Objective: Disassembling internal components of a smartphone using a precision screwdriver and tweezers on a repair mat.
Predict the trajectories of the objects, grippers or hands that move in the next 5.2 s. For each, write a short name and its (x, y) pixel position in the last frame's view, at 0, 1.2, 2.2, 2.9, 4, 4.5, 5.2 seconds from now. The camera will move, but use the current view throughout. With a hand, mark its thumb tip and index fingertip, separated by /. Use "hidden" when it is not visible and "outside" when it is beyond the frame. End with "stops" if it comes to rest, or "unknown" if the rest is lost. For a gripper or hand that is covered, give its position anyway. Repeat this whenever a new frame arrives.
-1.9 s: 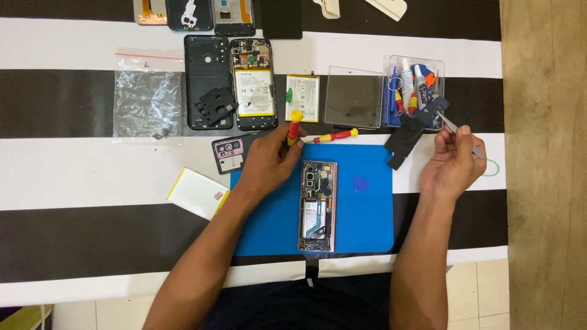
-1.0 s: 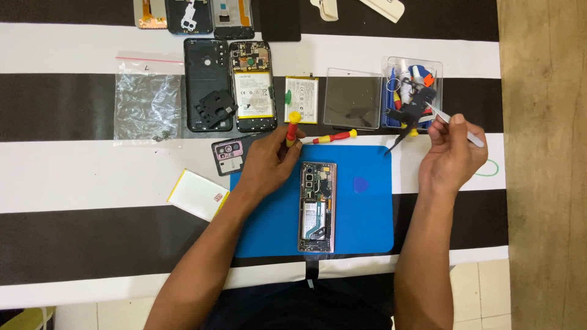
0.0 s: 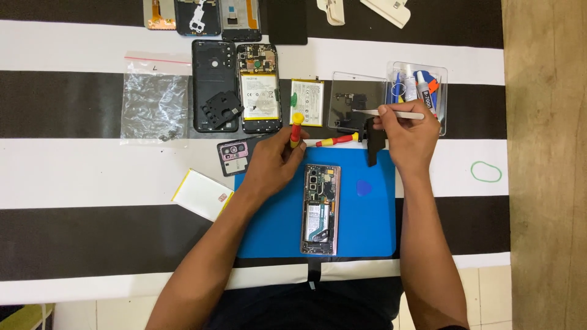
red and yellow precision screwdriver: (295, 133) (282, 124) (334, 71) (336, 72) (338, 73) (337, 72) (321, 64)
metal tweezers: (390, 114) (354, 128) (352, 121) (351, 123) (352, 123) (352, 124) (359, 123)
black phone mainboard cover with flat coil sheet: (363, 123) (360, 117) (364, 113) (365, 115) (365, 115) (365, 115) (368, 110)
left hand: (301, 145)/(307, 135) (291, 121)/(298, 113) (343, 81)/(343, 74) (341, 82)/(343, 76) (341, 84)/(343, 81) (344, 82)/(344, 79) (333, 70)/(333, 68)
right hand: (382, 106)/(385, 107) (350, 126)/(350, 136) (349, 129)/(352, 145) (350, 130)/(353, 146) (349, 131)/(353, 146) (350, 130)/(353, 147) (359, 129)/(359, 143)

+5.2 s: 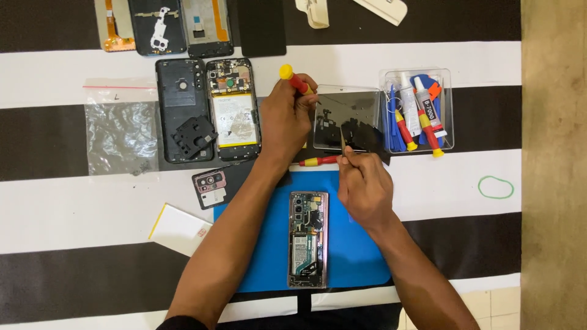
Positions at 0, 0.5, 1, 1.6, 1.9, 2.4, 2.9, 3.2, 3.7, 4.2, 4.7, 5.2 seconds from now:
red and yellow precision screwdriver: (298, 83) (298, 88) (296, 88) (287, 163) (289, 167) (286, 168) (275, 181) (279, 179) (284, 179) (272, 176) stops
metal tweezers: (344, 148) (363, 162) (445, 150) (394, 206) (391, 208) (408, 240) (372, 194) (365, 191) (355, 192) (370, 197) (421, 222) (390, 196)
black phone mainboard cover with flat coil sheet: (354, 134) (355, 132) (406, 131) (367, 218) (361, 214) (330, 216) (330, 216) (329, 211) (329, 213) (339, 209) (373, 226) (361, 211)
left hand: (312, 90)/(312, 87) (315, 94)/(316, 89) (317, 96)/(314, 85) (307, 173)/(303, 168) (309, 177)/(305, 168) (304, 178)/(300, 170) (292, 190)/(289, 184) (294, 188)/(292, 179) (299, 189)/(296, 181) (290, 185)/(287, 176) (292, 188)/(289, 179) (287, 183)/(285, 174)
right hand: (344, 155)/(344, 171) (359, 155)/(358, 167) (445, 142)/(451, 155) (401, 202)/(412, 216) (393, 202)/(400, 211) (400, 232)/(413, 243) (363, 192)/(370, 188) (358, 192)/(363, 185) (347, 194)/(350, 188) (366, 194)/(372, 190) (418, 220)/(427, 219) (383, 196)/(389, 191)

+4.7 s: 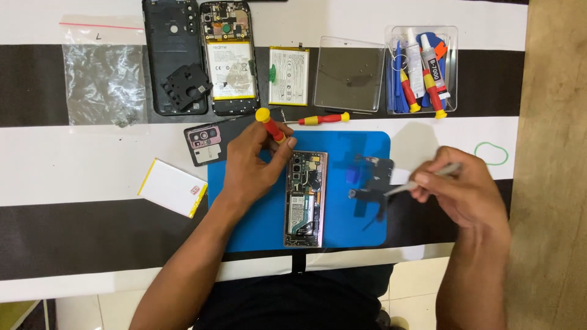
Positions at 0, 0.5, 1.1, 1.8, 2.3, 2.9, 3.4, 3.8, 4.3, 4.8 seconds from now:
red and yellow precision screwdriver: (272, 128) (273, 128) (272, 130) (273, 136) (279, 142) (282, 140) (285, 138) (287, 137) (271, 129) (260, 114)
metal tweezers: (421, 182) (392, 157) (387, 147) (398, 185) (343, 262) (328, 262) (330, 253) (332, 254) (384, 205) (387, 106)
black phone mainboard cover with flat coil sheet: (372, 188) (360, 174) (360, 185) stops
left hand: (294, 142)/(290, 134) (289, 136)/(287, 128) (289, 137)/(287, 129) (291, 140)/(288, 129) (298, 148)/(293, 136) (300, 148)/(296, 138) (301, 148)/(299, 135) (301, 147)/(299, 137) (295, 137)/(291, 125) (282, 129)/(279, 115)
right hand: (419, 179)/(427, 179) (384, 157)/(390, 152) (378, 149)/(388, 144) (380, 181)/(393, 179) (335, 267)/(348, 266) (325, 264)/(333, 262) (325, 257)/(324, 247) (324, 256)/(322, 245) (372, 211)/(383, 201) (384, 101)/(392, 85)

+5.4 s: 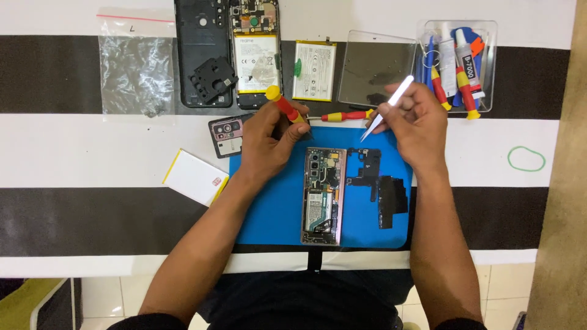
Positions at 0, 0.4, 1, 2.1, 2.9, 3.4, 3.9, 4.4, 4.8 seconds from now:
metal tweezers: (387, 108) (386, 109) (386, 109) (386, 109) (386, 109) (384, 111) (387, 113) (352, 131) (344, 146)
left hand: (306, 123)/(305, 108) (307, 124)/(305, 111) (310, 124)/(308, 110) (313, 129)/(310, 114) (314, 130)/(310, 116) (315, 130)/(311, 114) (314, 129)/(310, 115) stops
right hand: (382, 106)/(388, 88) (383, 105)/(386, 92) (384, 104)/(386, 94) (383, 106)/(387, 94) (382, 104)/(384, 93) (381, 104)/(383, 94) (383, 109)/(387, 95) (347, 131)/(352, 122) (337, 149)/(341, 138)

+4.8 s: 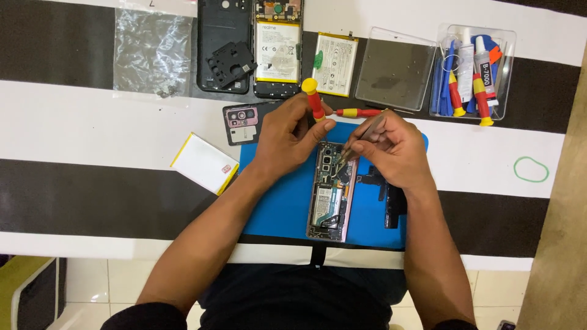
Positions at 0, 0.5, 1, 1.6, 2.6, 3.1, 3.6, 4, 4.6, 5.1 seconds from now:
metal tweezers: (360, 142) (354, 157) (393, 117) (392, 119) (363, 154) (364, 164) (358, 149) (368, 142) (372, 168) (368, 171)
right hand: (353, 145)/(358, 135) (344, 161)/(350, 153) (396, 108)/(399, 105) (392, 110)/(397, 109) (357, 152)/(364, 152) (354, 163)/(361, 158) (352, 151)/(352, 144) (363, 144)/(363, 126) (365, 166)/(370, 158) (358, 169)/(365, 161)

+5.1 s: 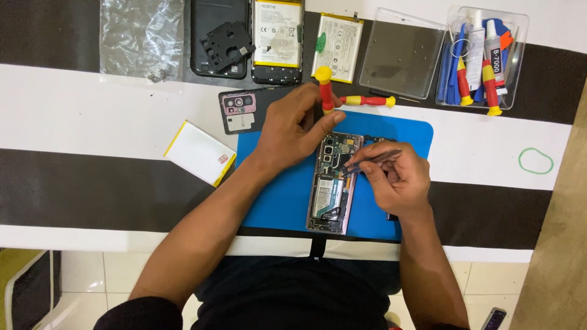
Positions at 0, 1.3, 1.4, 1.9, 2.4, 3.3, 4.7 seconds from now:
metal tweezers: (371, 162) (363, 145) (364, 156) (360, 143) (378, 168) (381, 208) (380, 173)
right hand: (361, 160)/(369, 152) (356, 146)/(351, 136) (359, 152)/(357, 145) (355, 142)/(350, 142) (371, 166)/(370, 159) (370, 203)/(375, 199) (381, 169)/(378, 163)

